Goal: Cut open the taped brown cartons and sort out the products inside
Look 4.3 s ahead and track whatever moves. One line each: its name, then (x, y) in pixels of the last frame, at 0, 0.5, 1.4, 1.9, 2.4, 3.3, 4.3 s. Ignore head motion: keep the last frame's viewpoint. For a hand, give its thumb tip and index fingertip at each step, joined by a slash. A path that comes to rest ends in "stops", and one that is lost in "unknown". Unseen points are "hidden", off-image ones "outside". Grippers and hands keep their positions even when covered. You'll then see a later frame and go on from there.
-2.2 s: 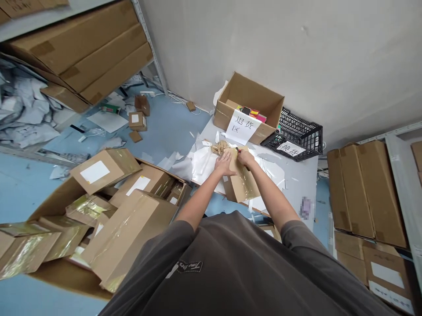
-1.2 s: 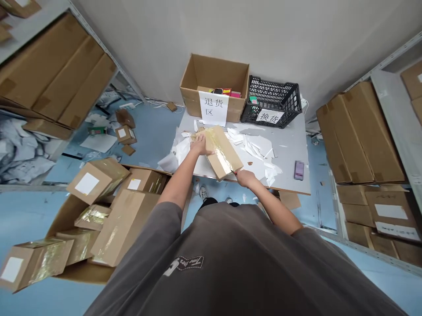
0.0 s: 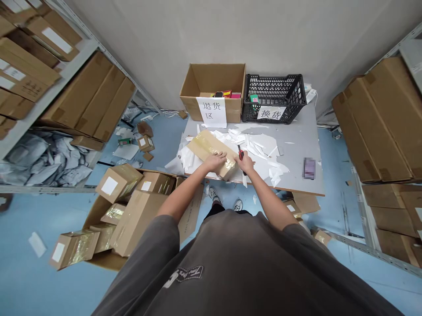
red and black utility knife: (241, 156) (245, 178) (242, 171) (241, 169) (246, 166) (234, 130) (235, 138)
left hand: (216, 176)/(227, 163) (221, 178)/(227, 161) (226, 162)/(227, 148) (227, 162)/(226, 150) (225, 161)/(225, 151) (211, 163)/(201, 162) (219, 171)/(218, 153)
right hand: (235, 157)/(239, 157) (236, 171)/(237, 176) (239, 170)/(238, 172) (238, 170)/(240, 168) (243, 167)/(245, 166) (221, 135)/(228, 134) (227, 148)/(236, 141)

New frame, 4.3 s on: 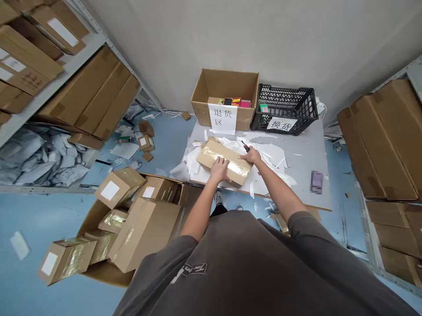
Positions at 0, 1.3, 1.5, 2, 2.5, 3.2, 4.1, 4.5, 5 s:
taped brown carton: (225, 162) (224, 164) (224, 164) (223, 164) (222, 166) (223, 167) (220, 164) (208, 161) (210, 161)
red and black utility knife: (247, 147) (267, 182) (264, 189) (263, 183) (254, 170) (270, 178) (275, 179) stops
left hand: (230, 182)/(230, 163) (236, 181)/(231, 161) (234, 180)/(230, 161) (236, 170)/(236, 151) (238, 165)/(234, 154) (238, 168)/(234, 155) (226, 150)/(222, 149) (190, 149)/(192, 144) (213, 167)/(212, 170)
right hand: (238, 158)/(247, 151) (252, 175)/(257, 178) (249, 178)/(255, 182) (258, 180)/(260, 184) (254, 172)/(255, 171) (274, 169)/(272, 175) (237, 169)/(248, 160) unknown

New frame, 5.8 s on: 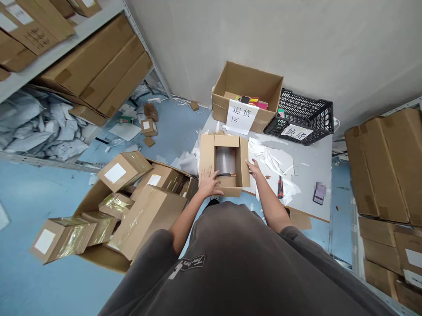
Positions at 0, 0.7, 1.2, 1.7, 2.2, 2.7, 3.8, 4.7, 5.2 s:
taped brown carton: (224, 164) (227, 159) (227, 155) (229, 155) (232, 157) (233, 157) (211, 153) stops
white foam wrap sleeve: (225, 161) (225, 161) (225, 161) (226, 157) (228, 158) (229, 158) (263, 135) (255, 167) (263, 169)
black and orange product box: hidden hidden hidden (226, 168) (228, 169) (231, 170) (259, 158) (258, 182) (262, 176)
left hand: (223, 194)/(220, 184) (222, 186)/(219, 183) (221, 183)/(219, 183) (222, 186)/(220, 183) (222, 186)/(221, 184) (223, 185)/(222, 182) (204, 180)/(205, 174) (256, 175)/(253, 171) (269, 181)/(270, 176)
right hand: (245, 159)/(251, 159) (231, 152)/(228, 137) (225, 147)/(225, 130) (222, 162)/(221, 147) (225, 165)/(224, 150) (228, 158)/(227, 150) (281, 144)/(284, 139) (261, 169)/(261, 164) (275, 173)/(276, 166)

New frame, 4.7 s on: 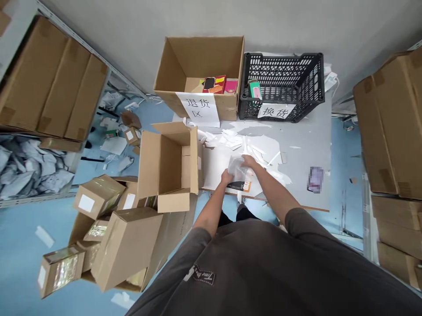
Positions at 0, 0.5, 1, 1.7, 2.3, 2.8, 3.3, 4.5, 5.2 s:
white foam wrap sleeve: (229, 169) (238, 171) (214, 167) (226, 170) stops
black and orange product box: (239, 182) (242, 176) (242, 172) (244, 173) (243, 149) (244, 138) (236, 134) (238, 136) (230, 104)
left hand: (235, 175)/(233, 170) (252, 179)/(253, 172) (213, 173)/(209, 168) (234, 177)/(234, 174) (229, 172)/(228, 163) (237, 174)/(224, 151) (221, 182)/(213, 146) (225, 170)/(218, 135) (207, 117)/(202, 94)
right hand: (239, 167)/(240, 161) (255, 170)/(257, 161) (250, 177)/(250, 167) (248, 181)/(252, 176) (253, 177)/(253, 165) (248, 177)/(250, 162) (245, 178)/(253, 157) (256, 170)/(259, 153) (239, 111)/(243, 101)

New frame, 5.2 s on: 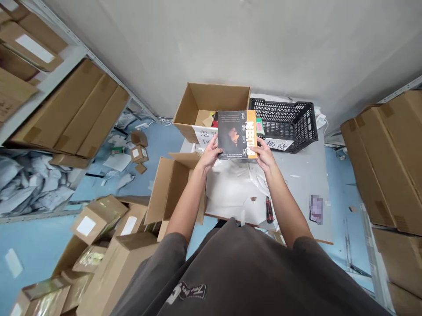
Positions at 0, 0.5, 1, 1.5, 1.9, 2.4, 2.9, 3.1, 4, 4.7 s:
taped brown carton: (177, 193) (177, 193) (177, 193) (177, 193) (177, 193) (177, 193) (192, 188) (189, 186) (249, 192) outside
white foam wrap sleeve: (228, 189) (228, 189) (228, 189) (227, 192) (228, 194) (223, 183) (199, 180) (195, 182) (249, 189) outside
black and orange product box: (237, 134) (235, 118) (226, 120) (227, 116) stops
left hand: (223, 150)/(218, 131) (216, 116)/(212, 106) (220, 128)/(217, 116) (226, 202)/(222, 192) (233, 205)/(234, 204) (197, 217)/(198, 206) (178, 225)/(178, 216) (179, 224)/(178, 219) (232, 256)/(235, 257) outside
right hand: (250, 147)/(252, 138) (238, 114)/(242, 111) (244, 140)/(247, 135) (240, 207)/(239, 197) (242, 207)/(240, 204) (216, 200)/(216, 192) (191, 212)/(188, 197) (189, 220)/(187, 201) (257, 257)/(256, 254) outside

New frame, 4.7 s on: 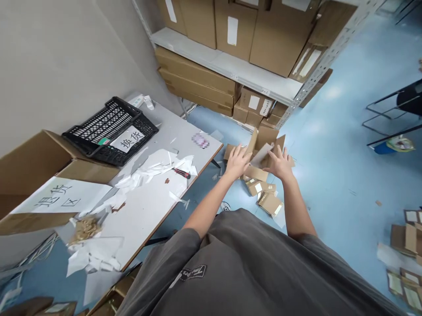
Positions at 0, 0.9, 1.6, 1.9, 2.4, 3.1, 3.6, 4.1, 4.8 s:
taped brown carton: (265, 151) hidden hidden hidden hidden (225, 172) stops
long taped brown carton: outside outside outside outside outside (123, 234) (145, 210) (142, 213) (133, 221)
left hand: (246, 163)/(252, 154) outside outside outside outside (119, 258)/(95, 251) (142, 226)/(126, 220) (133, 243)/(125, 232) (133, 242)/(118, 227)
right hand: (261, 166)/(266, 150) (103, 285)/(42, 312) outside outside outside (138, 243)/(111, 244) (152, 220)/(137, 214) (150, 224)/(133, 214) (161, 229)/(136, 221)

